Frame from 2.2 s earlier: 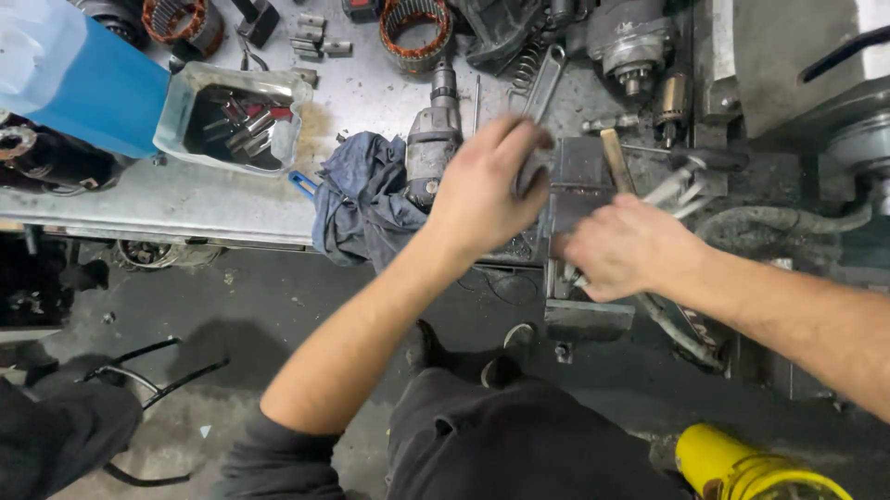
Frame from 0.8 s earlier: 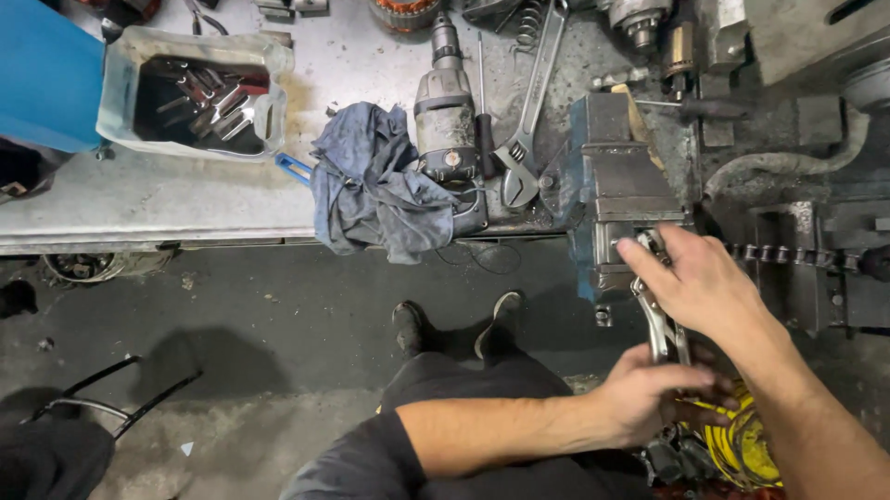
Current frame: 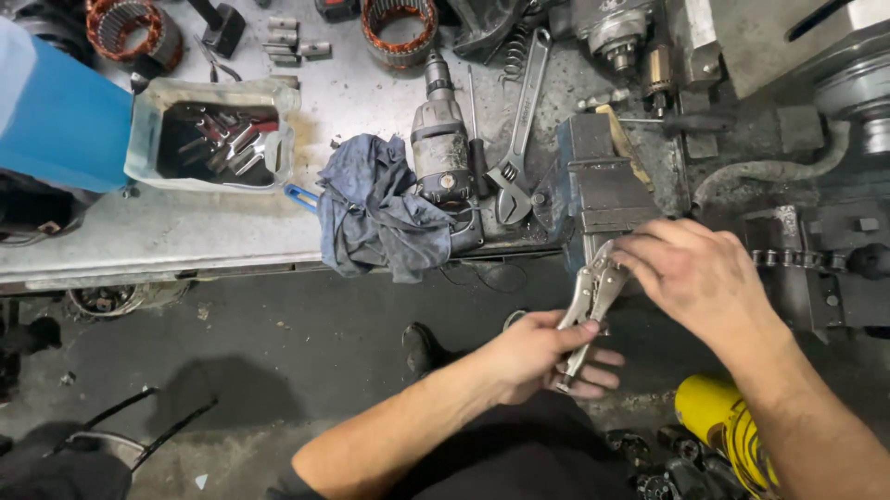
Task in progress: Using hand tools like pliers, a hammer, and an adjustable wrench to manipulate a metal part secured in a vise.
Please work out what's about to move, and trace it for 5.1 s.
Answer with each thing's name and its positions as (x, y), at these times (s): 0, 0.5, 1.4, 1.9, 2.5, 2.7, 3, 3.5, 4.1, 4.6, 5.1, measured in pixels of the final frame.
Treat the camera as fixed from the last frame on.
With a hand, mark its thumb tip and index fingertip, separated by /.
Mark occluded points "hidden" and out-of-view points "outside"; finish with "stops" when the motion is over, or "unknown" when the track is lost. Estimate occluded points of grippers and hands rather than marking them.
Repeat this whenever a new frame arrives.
silver locking pliers: (591, 306) (600, 301) (417, 272) (311, 359) (394, 419) (414, 437) (473, 412) (540, 465) hidden hidden (577, 344)
thin metal pin: hidden hidden hidden hidden (513, 341) (513, 341) (513, 341) (513, 341) (532, 347) (591, 320) (673, 282)
left hand: (592, 321)/(605, 329) (600, 321)/(618, 337) (410, 326)/(433, 311) (320, 396)/(334, 372) (386, 455)/(389, 421) (403, 465)/(416, 426) (461, 427)/(467, 408) (519, 458)/(511, 440) outside unknown
right hand: (621, 259)/(624, 247) (645, 240)/(634, 228) (524, 290)/(523, 251) (501, 349)/(501, 348) (484, 426)/(484, 427) (505, 418)/(500, 423) (546, 407)/(537, 411) (600, 359)/(602, 358) (588, 349)/(586, 340) unknown

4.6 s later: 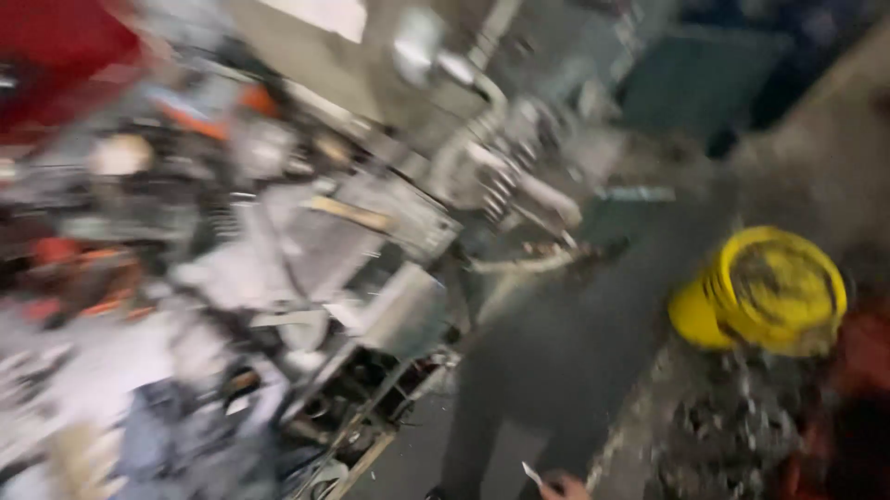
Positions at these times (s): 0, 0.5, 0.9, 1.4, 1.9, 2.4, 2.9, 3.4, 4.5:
silver locking pliers: hidden (462, 442) (459, 384) (486, 302) (462, 217) (476, 216) (468, 219) stops
thin metal pin: (516, 455) (612, 465) (696, 401) outside hidden hidden hidden hidden hidden

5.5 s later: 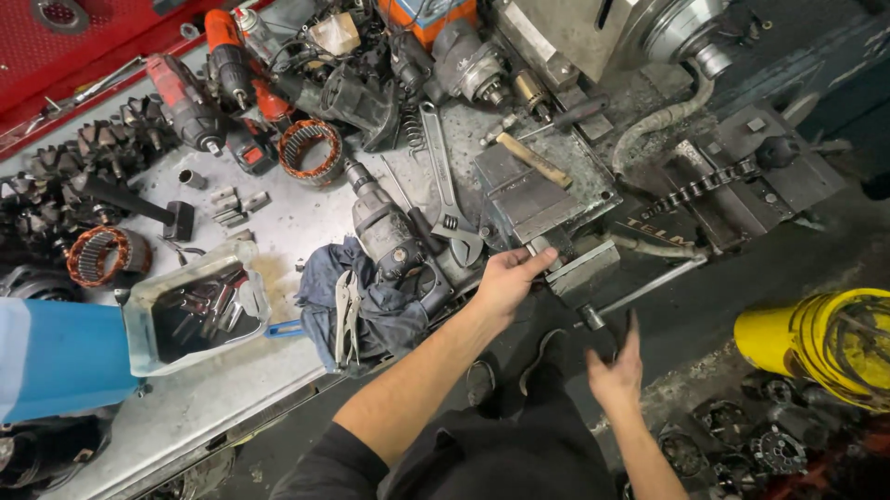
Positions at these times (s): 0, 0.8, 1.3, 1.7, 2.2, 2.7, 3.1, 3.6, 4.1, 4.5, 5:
steel vise handle bar: (642, 290) (589, 323) (535, 340) (633, 281) (617, 276) (597, 309) (593, 322) (583, 329) (571, 337) stops
thin metal pin: hidden hidden hidden hidden hidden hidden hidden hidden hidden (591, 279) (559, 250)
left hand: (551, 251)/(554, 257) (542, 253)/(550, 258) (547, 254)/(551, 258) (543, 253)/(549, 256) (520, 247)/(546, 249) (539, 271)/(545, 261) (475, 321)/(476, 317) (476, 382)/(473, 379) (505, 364)/(500, 357) (517, 384)/(512, 375) (473, 405)/(473, 398)
right hand: (588, 349)/(632, 308) (594, 341)/(602, 322) (564, 369)/(555, 340) (635, 303)/(642, 263) (654, 277)/(656, 254) (616, 303)/(618, 279) (613, 313)/(614, 301) (619, 333)/(605, 322) (632, 313)/(627, 315) (600, 276)/(596, 265) (547, 265)/(540, 241)

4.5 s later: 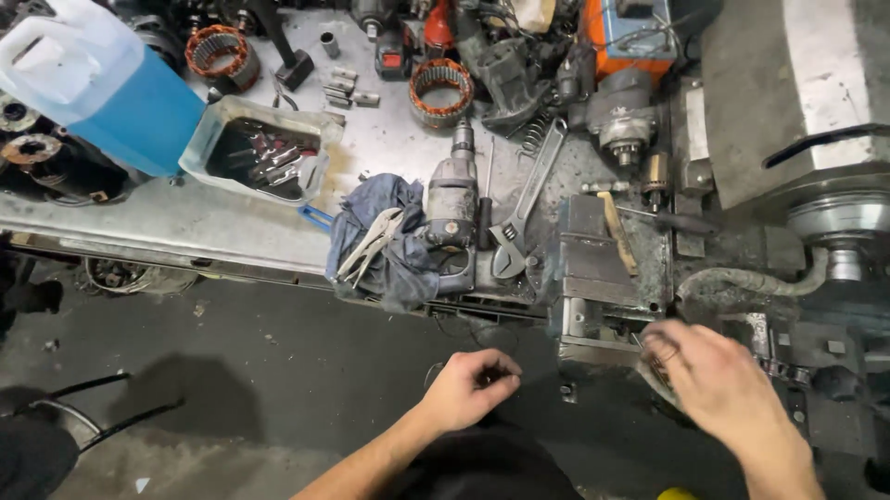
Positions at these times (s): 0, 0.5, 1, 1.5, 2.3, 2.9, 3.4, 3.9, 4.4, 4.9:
thin metal pin: (641, 342) (630, 299) (608, 301) (600, 297) (593, 295) (588, 293) (592, 297) stops
left hand: (514, 383)/(514, 374) (461, 376)/(464, 371) (477, 372)/(480, 367) (475, 379)/(477, 372) (477, 379)/(480, 371) (589, 314)/(585, 283) (600, 309)/(604, 295) (604, 311)/(602, 286) (601, 299)/(602, 288) (601, 319)/(606, 284)
right hand: (654, 344)/(653, 333) (611, 305)/(617, 283) (596, 308)/(595, 294) (589, 304)/(617, 301) (593, 309)/(606, 310) (599, 319)/(595, 291) (597, 319)/(613, 292) (595, 324)/(608, 295) (598, 316)/(611, 290) (599, 321)/(605, 296)

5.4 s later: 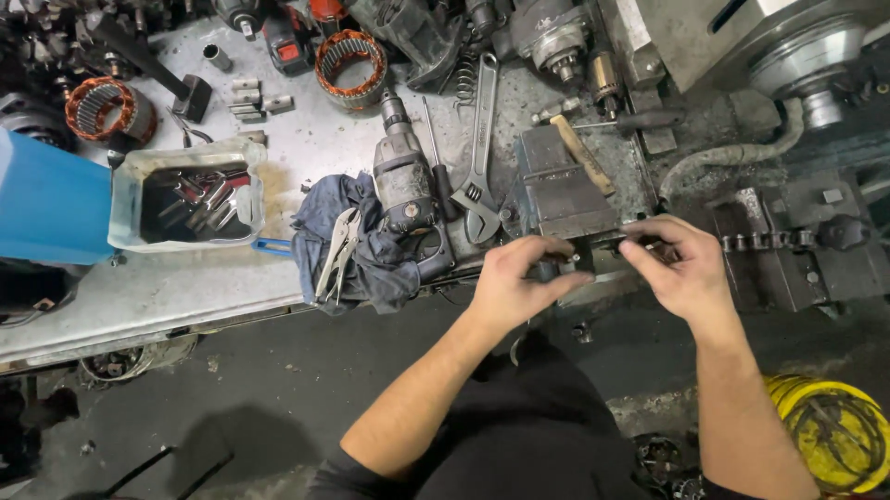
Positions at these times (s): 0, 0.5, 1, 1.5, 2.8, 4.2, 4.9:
wooden-handled ball-peen hammer: (578, 149) (576, 143) (641, 125) (677, 287) (670, 291) (726, 293) (709, 296)
left hand: (585, 279)/(566, 251) (589, 266)/(574, 255) (585, 267)/(574, 251) (578, 273)/(574, 255) (587, 274)/(579, 253) (579, 277)/(583, 262) (501, 264)/(507, 251)
right hand: (626, 248)/(629, 231) (586, 156)/(594, 154) (653, 187)/(643, 191) (675, 332)/(698, 328) (671, 341)/(713, 365) (696, 340)/(725, 354) (695, 346)/(721, 336)

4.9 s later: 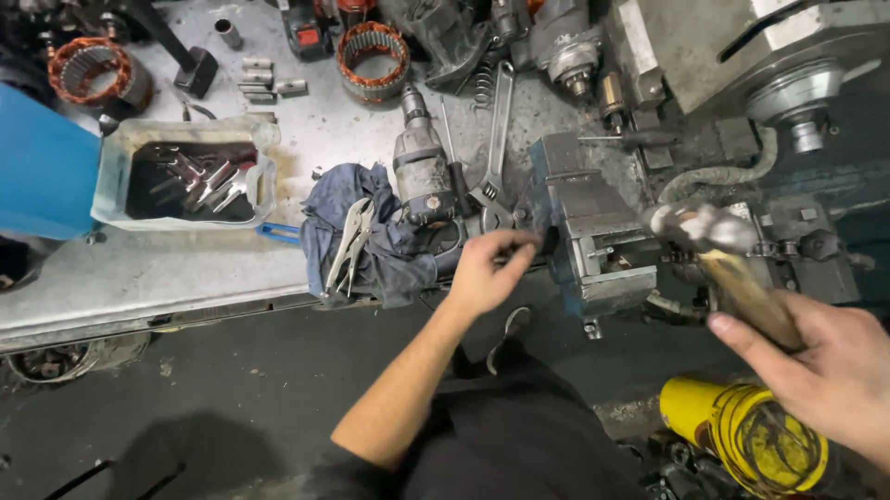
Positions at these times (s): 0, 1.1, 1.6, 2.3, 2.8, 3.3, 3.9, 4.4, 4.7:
wooden-handled ball-peen hammer: (736, 281) (674, 292) (753, 361) (646, 408) (619, 391) (596, 369) (760, 382) (745, 375) (706, 322)
left hand: (529, 251)/(533, 240) (494, 332)/(498, 329) (597, 369)/(594, 321) (465, 391)/(467, 382) (417, 398)/(418, 393) (413, 393)/(412, 389) (391, 398)/(391, 396) (397, 388)/(398, 386) (404, 386)/(403, 382)
right hand: (720, 328)/(738, 321) (669, 332)/(707, 352) (735, 400)/(750, 404) (632, 422)/(627, 428) (611, 414)/(599, 406) (584, 394)/(576, 394) (708, 393)/(707, 394) (712, 419)/(725, 423) (690, 378)/(741, 394)

